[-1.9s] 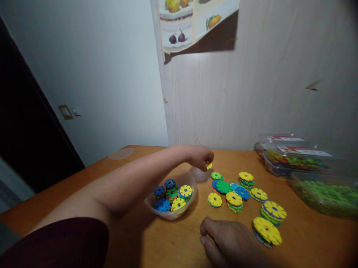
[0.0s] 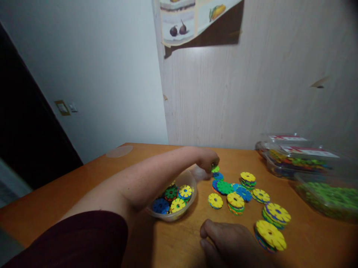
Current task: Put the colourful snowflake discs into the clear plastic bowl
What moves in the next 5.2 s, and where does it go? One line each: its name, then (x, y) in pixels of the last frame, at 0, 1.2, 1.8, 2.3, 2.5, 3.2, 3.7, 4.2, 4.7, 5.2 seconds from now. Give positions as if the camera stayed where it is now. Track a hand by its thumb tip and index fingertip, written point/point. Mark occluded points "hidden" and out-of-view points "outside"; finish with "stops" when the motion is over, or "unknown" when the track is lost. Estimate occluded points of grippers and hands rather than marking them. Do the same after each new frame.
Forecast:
light green snowflake disc: (215, 170) (157, 192) stops
blue snowflake disc: (218, 176) (218, 176) (221, 177) (192, 170) (175, 173) (161, 207) stops
left hand: (209, 175)/(214, 171) (200, 173)/(205, 166) (212, 180)/(221, 179) (186, 175)/(193, 171) (169, 182)/(177, 175) (188, 180)/(193, 176) (220, 193)/(228, 191) (224, 194)/(226, 189) (224, 194)/(228, 190) (237, 213)/(238, 198)

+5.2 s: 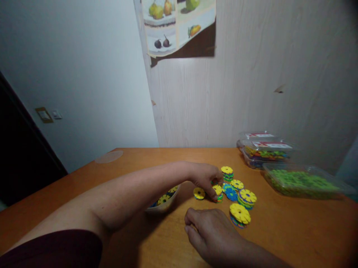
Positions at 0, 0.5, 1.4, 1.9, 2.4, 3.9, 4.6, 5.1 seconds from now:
small yellow snowflake disc: (199, 193) (199, 193) (158, 191) stops
small yellow snowflake disc: hidden hidden (199, 195) (199, 195) (203, 196) (157, 185) (158, 183) (157, 182)
left hand: (216, 202)/(218, 189) (214, 198)/(218, 186) (159, 192)/(163, 181) (197, 186)/(201, 180) (202, 204)/(201, 196) (156, 197)/(160, 192) (145, 207)/(155, 198) (145, 207)/(157, 203)

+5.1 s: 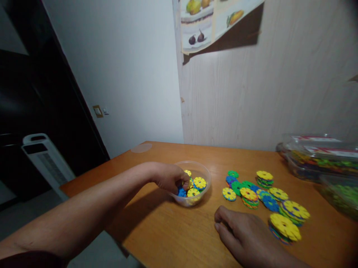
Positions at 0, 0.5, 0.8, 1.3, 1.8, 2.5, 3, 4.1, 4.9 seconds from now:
small yellow snowflake disc: (229, 194) (229, 194) (229, 194) (233, 195) (229, 184) (199, 181) hidden hidden hidden
large yellow snowflake disc: (249, 194) (249, 194) (249, 194) (249, 194) (249, 194) (249, 194) (250, 194) (199, 177) (201, 184)
left hand: (176, 194)/(185, 193) (186, 184)/(190, 183) (218, 181)/(223, 180) (230, 204)/(227, 194) (226, 192)/(229, 181) (203, 172)/(204, 165) (243, 197)/(247, 189) (196, 182)/(199, 172) (194, 172)/(197, 169)
right hand: (221, 225)/(221, 229) (223, 226)/(221, 229) (222, 227)/(223, 231) (222, 229)/(224, 232) (222, 228)/(224, 233) (222, 229)/(225, 234) (222, 228)/(224, 232) (221, 227)/(226, 234) (221, 225)/(228, 236)

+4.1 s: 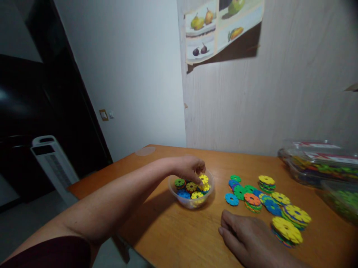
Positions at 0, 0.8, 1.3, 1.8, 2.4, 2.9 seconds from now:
large yellow snowflake disc: (203, 179) (204, 187) stops
left hand: (199, 184)/(202, 175) (197, 175)/(201, 172) (162, 164)/(164, 164) (165, 165)/(167, 165) (167, 165)/(170, 168) (168, 166)/(171, 169)
right hand: (224, 229)/(229, 236) (224, 227)/(231, 238) (230, 204)/(232, 202) (232, 201)/(234, 197) (233, 205)/(236, 203) (234, 209)/(238, 207)

